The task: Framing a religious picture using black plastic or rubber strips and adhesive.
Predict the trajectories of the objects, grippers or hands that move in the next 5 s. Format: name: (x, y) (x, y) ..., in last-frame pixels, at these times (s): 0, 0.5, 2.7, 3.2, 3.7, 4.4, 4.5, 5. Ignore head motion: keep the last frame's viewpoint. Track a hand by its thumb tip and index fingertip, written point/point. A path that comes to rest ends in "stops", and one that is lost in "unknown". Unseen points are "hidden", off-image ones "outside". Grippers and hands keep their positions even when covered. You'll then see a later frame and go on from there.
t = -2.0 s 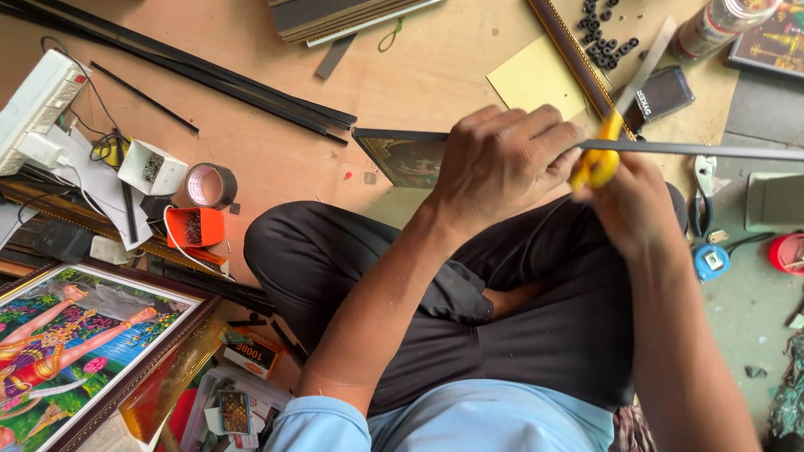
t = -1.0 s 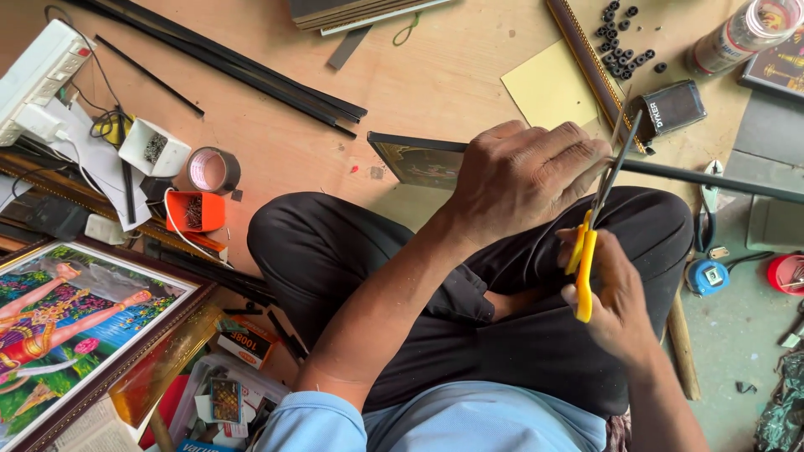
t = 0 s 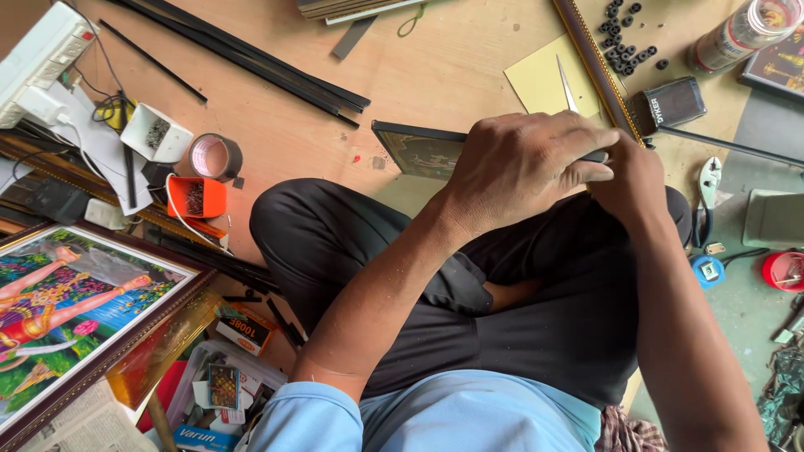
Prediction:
religious picture board: (442, 153) (446, 157) (515, 153) (512, 149) (501, 152) (477, 153) stops
left hand: (608, 181)/(608, 135) (619, 175)/(628, 103) (496, 143)/(489, 122) (499, 146)/(493, 127) (495, 147)/(484, 126) (484, 143)/(480, 125) (486, 144)/(483, 131) (492, 144)/(488, 136)
right hand: (589, 168)/(605, 159) (617, 130)/(615, 130) unknown

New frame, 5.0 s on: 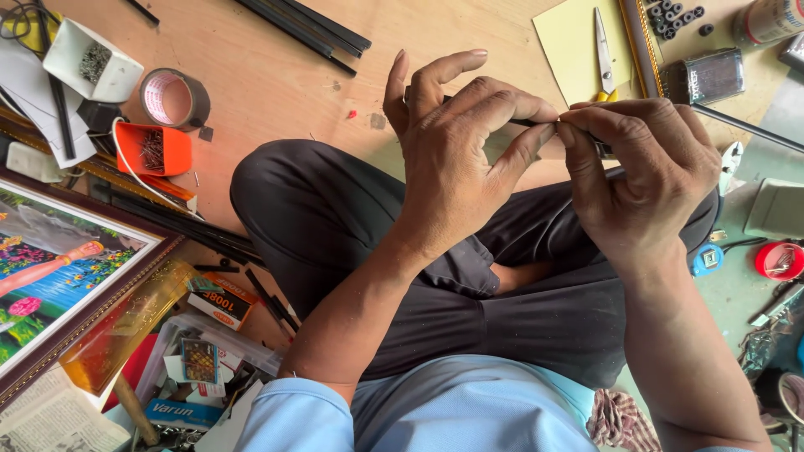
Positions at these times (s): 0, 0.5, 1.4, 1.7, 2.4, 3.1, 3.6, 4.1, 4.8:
religious picture board: (534, 133) (535, 136) (593, 151) (578, 150) (567, 151) (571, 148) (551, 151) (578, 146) (527, 137)
wooden-handled hammer: hidden hidden (670, 345) (736, 335) (741, 188) (674, 181) (626, 173) (638, 279) (646, 347)
left hand: (553, 128)/(551, 117) (555, 133)/(548, 122) (572, 135)/(564, 131) (566, 130)/(553, 123) (567, 130)/(554, 132) (552, 127)/(556, 114) (541, 127)/(538, 107) (555, 126)/(544, 107) (538, 127)/(503, 98)
right hand: (562, 128)/(577, 122) (559, 149)/(557, 117) (665, 299)/(691, 291) (760, 287)/(751, 284) (721, 253)/(706, 228) (673, 222)/(689, 194) (687, 232)/(680, 194) outside/(796, 265) (750, 222)/(755, 214)

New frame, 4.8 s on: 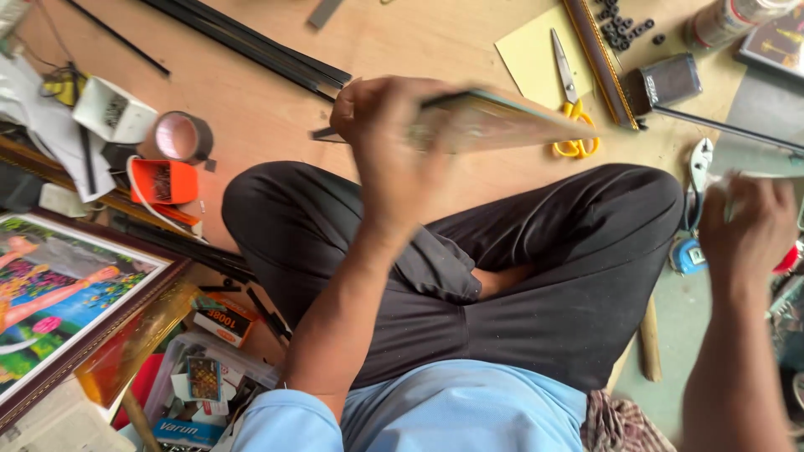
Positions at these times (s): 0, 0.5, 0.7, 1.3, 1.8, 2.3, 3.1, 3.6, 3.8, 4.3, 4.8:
religious picture board: (471, 122) (483, 119) (490, 124) (492, 137) (493, 133) (471, 126) (497, 131) (454, 124) (473, 130) (437, 125) (441, 125)
long black edging strip: (735, 131) (694, 148) (698, 146) (690, 124) (675, 134) (703, 134) (580, 119) (598, 124) (580, 129) (652, 147) (654, 146)
left hand: (478, 112)/(447, 90) (376, 81)/(378, 95) (378, 76)/(379, 96) (371, 86)/(383, 96) (368, 83)/(386, 102) (362, 76)/(379, 93) (352, 87)/(386, 55) (360, 76)/(381, 62) (363, 80)/(374, 57) (310, 85)/(316, 76) (317, 90)/(329, 82)
right hand: (725, 204)/(729, 196) (712, 145)/(708, 143) (688, 148)/(695, 133) (708, 149)/(716, 145) (682, 157)/(679, 129) (579, 122)/(575, 108) (383, 99)/(385, 82) (482, 115)/(475, 98) (591, 137)/(584, 122) (539, 131)/(542, 123) (540, 131)/(540, 122)

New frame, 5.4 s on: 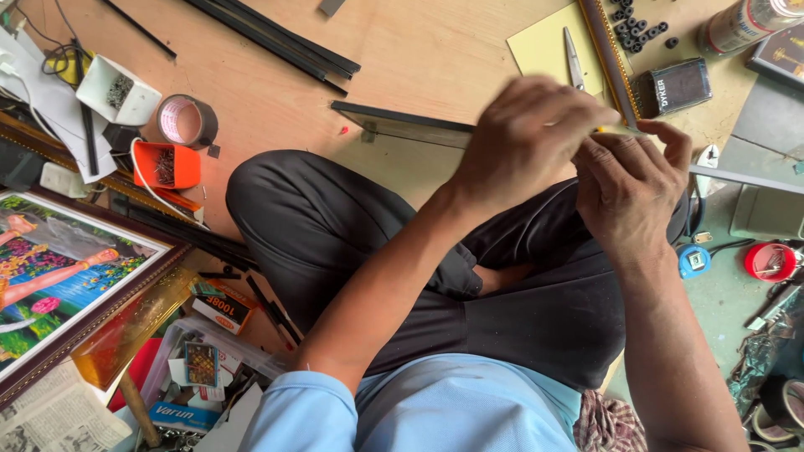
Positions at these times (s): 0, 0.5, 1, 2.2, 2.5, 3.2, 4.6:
religious picture board: (446, 131) (448, 134) (478, 124) (459, 119) (459, 121) (450, 124) (457, 125)
yellow-handled scissors: (577, 78) (577, 78) (577, 78) (588, 92) (610, 90) (603, 250) (633, 130)
long black edging strip: (703, 171) (735, 176) hidden (722, 148) (717, 151) (703, 149) (771, 71)
left hand: (584, 135)/(603, 109) (587, 149)/(605, 118) (623, 138)/(620, 125) (614, 137)/(605, 120) (611, 138)/(611, 124) (603, 133)/(604, 119) (605, 146)/(607, 132)
right hand: (573, 146)/(574, 142) (628, 156)/(620, 140) (718, 316)/(716, 319) (588, 136)/(599, 127) (599, 128)/(599, 134) (597, 295)/(563, 281) (591, 186)/(608, 173)

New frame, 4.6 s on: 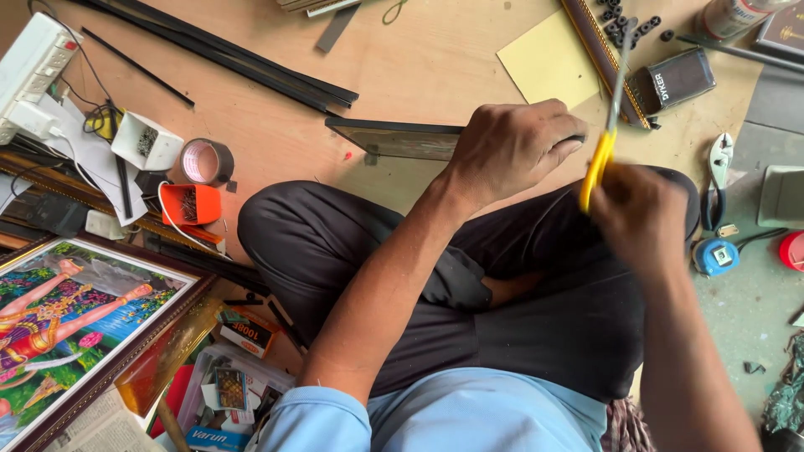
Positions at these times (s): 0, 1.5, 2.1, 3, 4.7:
religious picture board: (433, 141) (464, 146) (454, 150) (479, 140) (471, 148)
yellow-handled scissors: (611, 128) (577, 96) stops
left hand: (578, 146)/(578, 133) (459, 143)/(450, 127) (450, 147)/(437, 132) (477, 143)/(459, 130) (455, 140)/(446, 130)
right hand: (579, 186)/(596, 172) (557, 144)/(562, 134) (558, 148)/(563, 140) unknown

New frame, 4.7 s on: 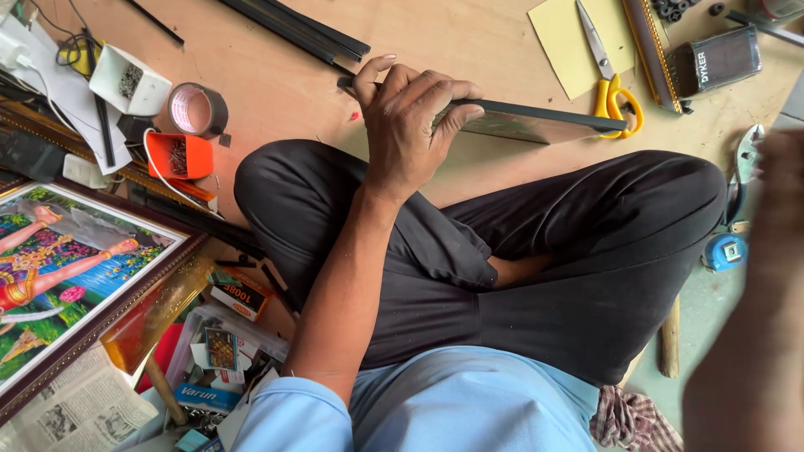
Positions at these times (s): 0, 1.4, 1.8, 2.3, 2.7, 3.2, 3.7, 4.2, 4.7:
religious picture board: (502, 121) (449, 99) (470, 104) (484, 107) (489, 111) (489, 116) (485, 113) (488, 103) (486, 115)
wooden-handled hammer: (670, 334) (670, 334) (670, 334) (670, 334) (685, 300) (636, 164) (587, 143) (600, 123) (587, 127)
right hand: (743, 165)/(737, 159) (478, 102)/(473, 92) (497, 127)/(486, 96) (696, 266)/(719, 254) (661, 287)/(689, 285) (648, 205)/(654, 179) (604, 174)/(607, 139) (611, 162)/(618, 136) (630, 187)/(619, 138)

